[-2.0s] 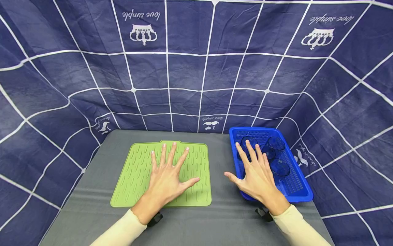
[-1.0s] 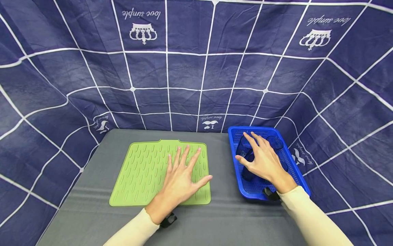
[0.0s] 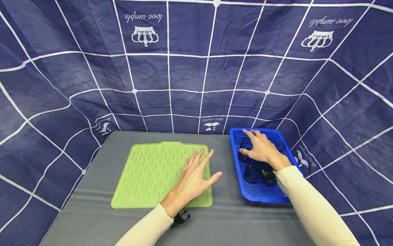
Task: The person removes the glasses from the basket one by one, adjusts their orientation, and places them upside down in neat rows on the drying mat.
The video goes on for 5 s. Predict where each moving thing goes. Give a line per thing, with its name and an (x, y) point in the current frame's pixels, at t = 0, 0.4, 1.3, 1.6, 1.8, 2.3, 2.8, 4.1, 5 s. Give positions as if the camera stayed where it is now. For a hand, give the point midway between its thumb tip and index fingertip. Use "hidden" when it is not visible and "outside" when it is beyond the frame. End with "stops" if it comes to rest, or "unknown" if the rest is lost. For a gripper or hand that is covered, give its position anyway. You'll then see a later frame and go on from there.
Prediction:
dark translucent drinking glass: (245, 149) (245, 149) (245, 150) (246, 148) (247, 146) (249, 141) (244, 141) (228, 149) (219, 155)
left hand: (215, 163) (219, 162) (221, 160) (222, 159) (221, 158) (220, 155) (214, 153) (213, 152) (213, 156)
right hand: (240, 139) (242, 142) (242, 145) (243, 142) (244, 140) (246, 135) (245, 135) (237, 142) (228, 148)

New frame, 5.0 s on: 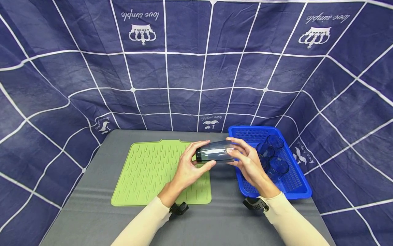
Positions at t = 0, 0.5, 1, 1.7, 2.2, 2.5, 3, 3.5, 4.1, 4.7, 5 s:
dark translucent drinking glass: (216, 152) (212, 156) (208, 160) (194, 159) (181, 153) (173, 150) (162, 145) (151, 141) (142, 139) (138, 143) (137, 146)
left hand: (210, 153) (207, 158) (202, 163) (189, 163) (175, 156) (167, 151) (154, 144) (141, 140) (134, 135) stops
right hand: (226, 146) (222, 150) (217, 155) (210, 157) (216, 153) (221, 150) (230, 150) (237, 148) (242, 146) (242, 150) (242, 152)

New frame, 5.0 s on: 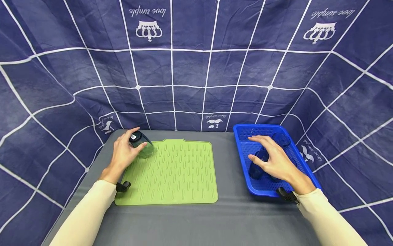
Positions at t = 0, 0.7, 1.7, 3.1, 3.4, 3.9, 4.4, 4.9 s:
right hand: (249, 149) (252, 152) (252, 159) (256, 162) (256, 162) (257, 163) (258, 159) (255, 156)

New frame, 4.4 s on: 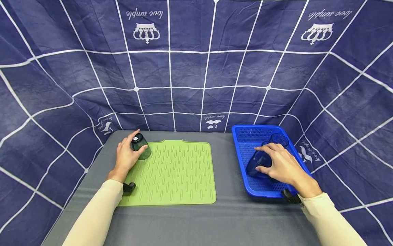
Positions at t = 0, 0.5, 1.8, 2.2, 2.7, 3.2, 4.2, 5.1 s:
dark translucent drinking glass: (258, 163) (256, 160) (255, 154) (252, 156) (248, 158) (238, 158) (220, 162) (210, 163)
left hand: (138, 139) (138, 139) (137, 138) (140, 138) (152, 139) (167, 146) (192, 158) (204, 165)
right hand: (256, 160) (253, 157) (250, 151) (247, 152) (242, 153) (236, 154) (223, 160) (220, 161)

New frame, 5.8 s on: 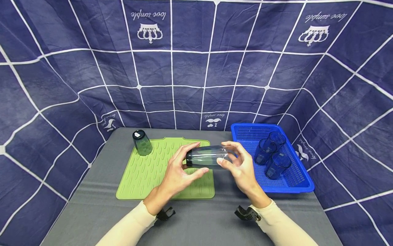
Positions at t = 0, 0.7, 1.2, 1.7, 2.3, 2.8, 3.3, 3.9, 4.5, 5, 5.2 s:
dark translucent drinking glass: (206, 157) (206, 158) (205, 158) (202, 156) (196, 154) (191, 153) (184, 151) (180, 148) (179, 146) (176, 145) (176, 145)
left hand: (202, 158) (202, 160) (201, 161) (198, 159) (190, 156) (186, 155) (178, 152) (173, 149) (173, 147) stops
right hand: (219, 153) (217, 154) (218, 154) (218, 151) (220, 149) (228, 147) (236, 147) (246, 145) (258, 141) (265, 140) (267, 141)

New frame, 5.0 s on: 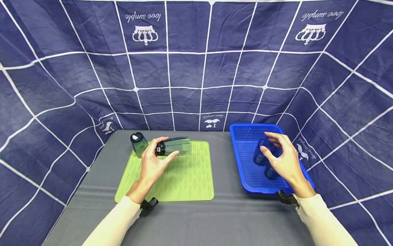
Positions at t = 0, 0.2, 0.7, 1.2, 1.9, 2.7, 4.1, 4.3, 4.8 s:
left hand: (169, 146) (169, 146) (168, 145) (167, 144) (165, 142) (168, 141) (174, 138) stops

